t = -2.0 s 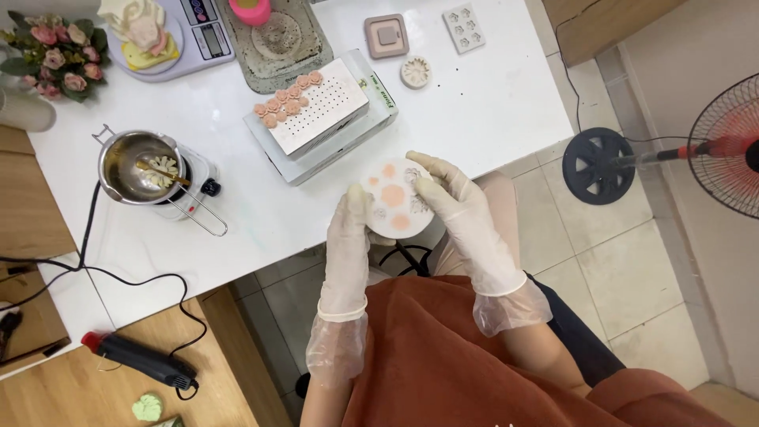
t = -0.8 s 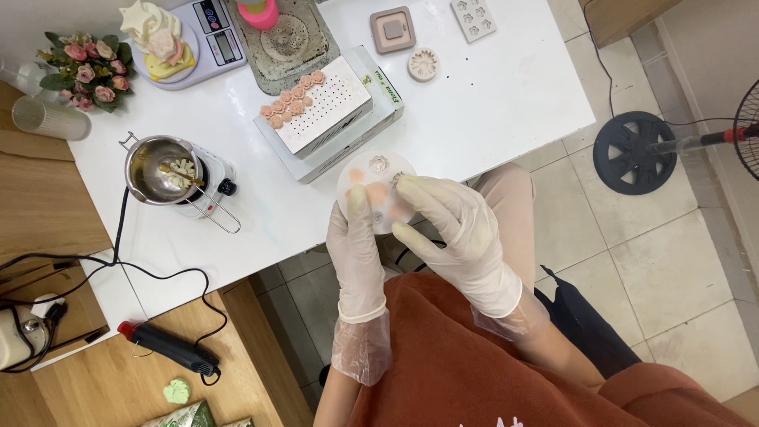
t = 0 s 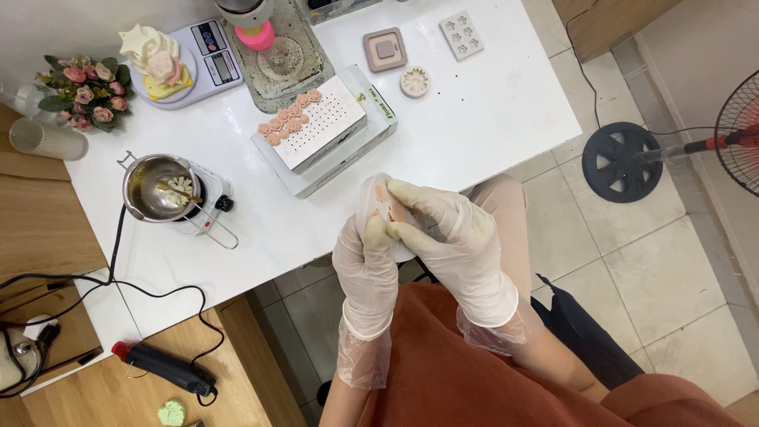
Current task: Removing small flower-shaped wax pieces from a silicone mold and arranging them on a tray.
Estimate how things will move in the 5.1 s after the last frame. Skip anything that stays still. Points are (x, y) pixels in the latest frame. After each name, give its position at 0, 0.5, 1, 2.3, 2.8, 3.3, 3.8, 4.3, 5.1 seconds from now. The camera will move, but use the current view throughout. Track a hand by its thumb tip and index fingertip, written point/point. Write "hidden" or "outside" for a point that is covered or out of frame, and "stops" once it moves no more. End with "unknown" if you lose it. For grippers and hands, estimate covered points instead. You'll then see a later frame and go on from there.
round white silicone mold: (382, 209) (397, 206) (425, 241) (382, 177) (410, 176) (378, 147) (370, 151) (367, 139) (342, 125)
large pink wax flower: (395, 212) (397, 211) (424, 245) (403, 187) (418, 173) (385, 145) (386, 151) (387, 139) hidden
small pink wax flower: (408, 225) (420, 229) hidden (396, 151) (394, 155) hidden hidden hidden hidden
left hand: (376, 223)/(388, 216) (365, 217)/(382, 199) (411, 208)/(419, 218) (371, 194)/(382, 181) (396, 191)/(404, 175) (342, 131)/(358, 103) (339, 153)/(358, 123) (352, 135)/(376, 110) (307, 128)/(317, 112)
right hand: (390, 224)/(401, 184) (426, 202)/(450, 154) (405, 207)/(390, 183) (398, 191)/(412, 153) (438, 164)/(434, 133) (406, 104)/(395, 54) (376, 181)/(393, 110) (386, 144)/(390, 101) (383, 81)/(367, 75)

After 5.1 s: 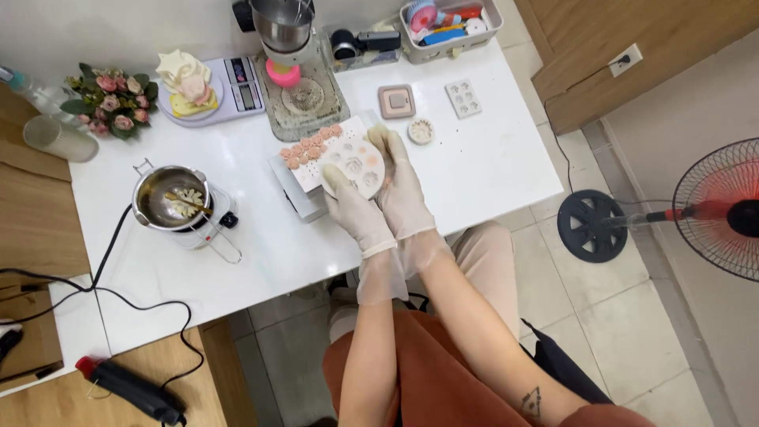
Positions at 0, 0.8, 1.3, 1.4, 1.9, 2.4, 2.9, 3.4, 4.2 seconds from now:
round white silicone mold: (353, 168) (360, 204) (364, 205) (360, 206) (348, 216) (354, 227) (362, 216) (334, 219) (299, 230)
large pink wax flower: hidden (379, 178) (396, 177) (399, 177) (394, 186) (406, 201) (403, 191) (377, 182) (365, 165)
left hand: (323, 169)/(331, 155) (333, 196)/(354, 172) (337, 186)/(385, 161) (335, 186)/(382, 161) (320, 195)/(352, 165) (325, 202)/(369, 175) (325, 200)/(348, 182) (298, 209)/(314, 193) (265, 232)/(279, 210)
right hand: (394, 133)/(379, 127) (392, 128)/(359, 120) (404, 137)/(378, 128) (412, 136)/(379, 128) (394, 207)/(402, 161) (399, 219)/(402, 179) (399, 205)/(397, 178) (376, 191)/(379, 171) (353, 169)/(359, 153)

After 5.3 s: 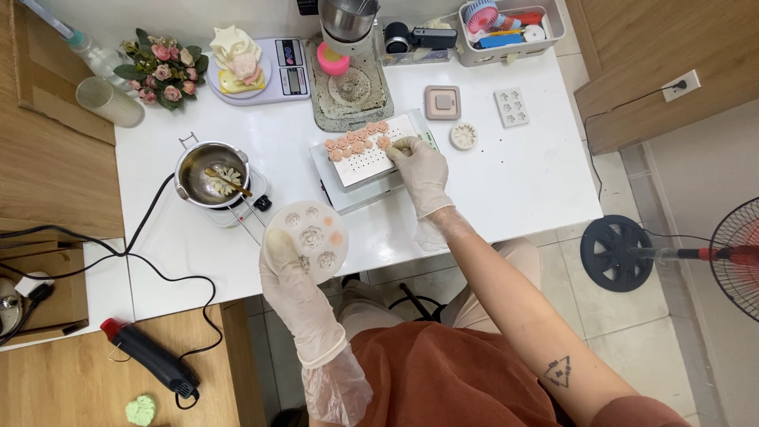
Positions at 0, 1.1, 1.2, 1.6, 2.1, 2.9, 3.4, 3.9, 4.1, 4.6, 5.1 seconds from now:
round white silicone mold: (307, 241) (312, 241) (312, 241) (316, 240) (383, 220) (488, 238) (455, 246) (450, 239) (453, 242) (479, 261) (492, 262)
small pink wax flower: hidden hidden hidden hidden hidden (461, 236) (437, 229) (447, 234) (453, 237) (473, 245) (469, 258)
left hand: (274, 238)/(289, 220) (282, 236)/(297, 218) (283, 235)/(298, 217) (289, 235)/(298, 219) (355, 208)/(370, 196) (444, 215)/(453, 198) (417, 233)/(427, 221) (420, 228)/(436, 226) (432, 235)/(442, 238) (443, 244)/(452, 242) (453, 238)/(459, 227)
right hand: (389, 150)/(395, 149) (386, 150)/(389, 144) (387, 150)/(388, 144) (389, 150)/(390, 144) (447, 190)/(424, 182) (535, 217)/(507, 196) (488, 244)/(474, 224) (458, 258)/(479, 228) (457, 258)/(478, 224) (500, 247)/(528, 214) (511, 230)/(505, 212)

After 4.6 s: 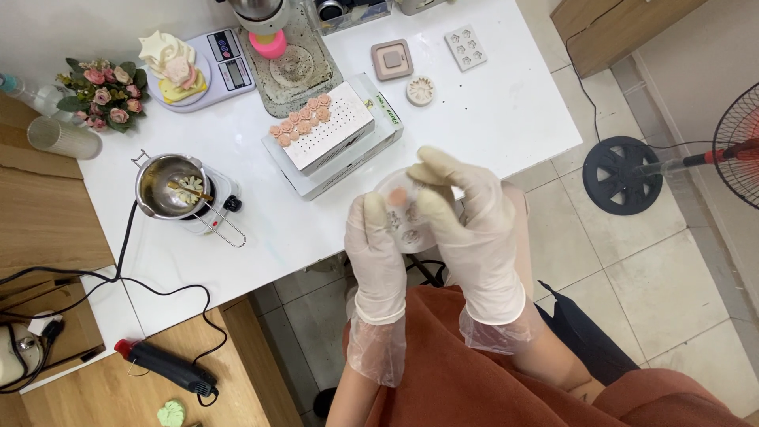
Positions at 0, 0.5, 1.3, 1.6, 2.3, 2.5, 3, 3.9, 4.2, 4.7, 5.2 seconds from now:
round white silicone mold: (407, 211) (430, 211) (422, 182) (413, 188) (416, 184) (420, 188) (416, 191) (415, 194) (413, 193) (401, 193) (389, 204)
small pink wax flower: (397, 197) (406, 211) (406, 199) (406, 206) (414, 206) (421, 208) (424, 200) (413, 188) (412, 186) (399, 191) (392, 190)
left hand: (376, 203)/(389, 199) (386, 195)/(400, 184) (382, 189)/(408, 180) (383, 200)/(401, 200) (397, 201)/(407, 209) (404, 200)/(413, 210) (413, 193)/(413, 212) (378, 195)/(400, 199) (382, 197)/(397, 209) (369, 198)/(386, 206) (356, 209)/(373, 214)
right hand: (414, 193)/(431, 154) (436, 174)/(430, 158) (409, 216)/(417, 179) (399, 220)/(417, 178) (407, 213)/(424, 179) (414, 211)/(428, 181) (417, 202)/(428, 171) (425, 184)/(428, 159) (410, 204)/(419, 169) (395, 202)/(403, 170) (388, 196)/(394, 159)

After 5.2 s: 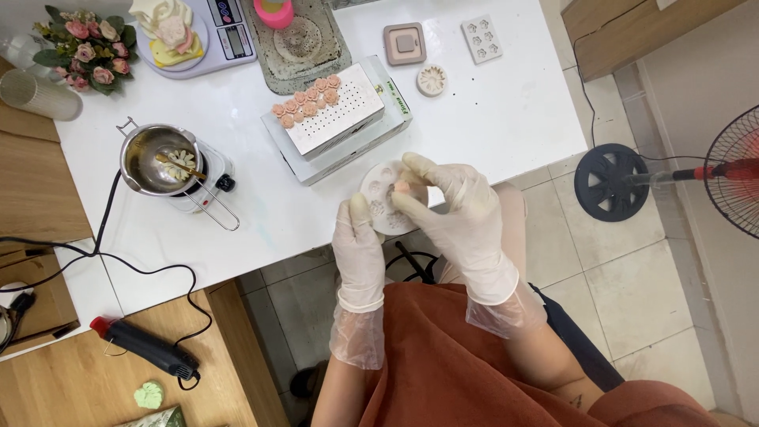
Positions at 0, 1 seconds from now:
round white silicone mold: (393, 198) (339, 238)
small pink wax flower: (402, 187) (348, 98)
left hand: (357, 201)/(373, 206) (308, 240)/(328, 249)
right hand: (397, 193)/(408, 155) (353, 100)/(353, 71)

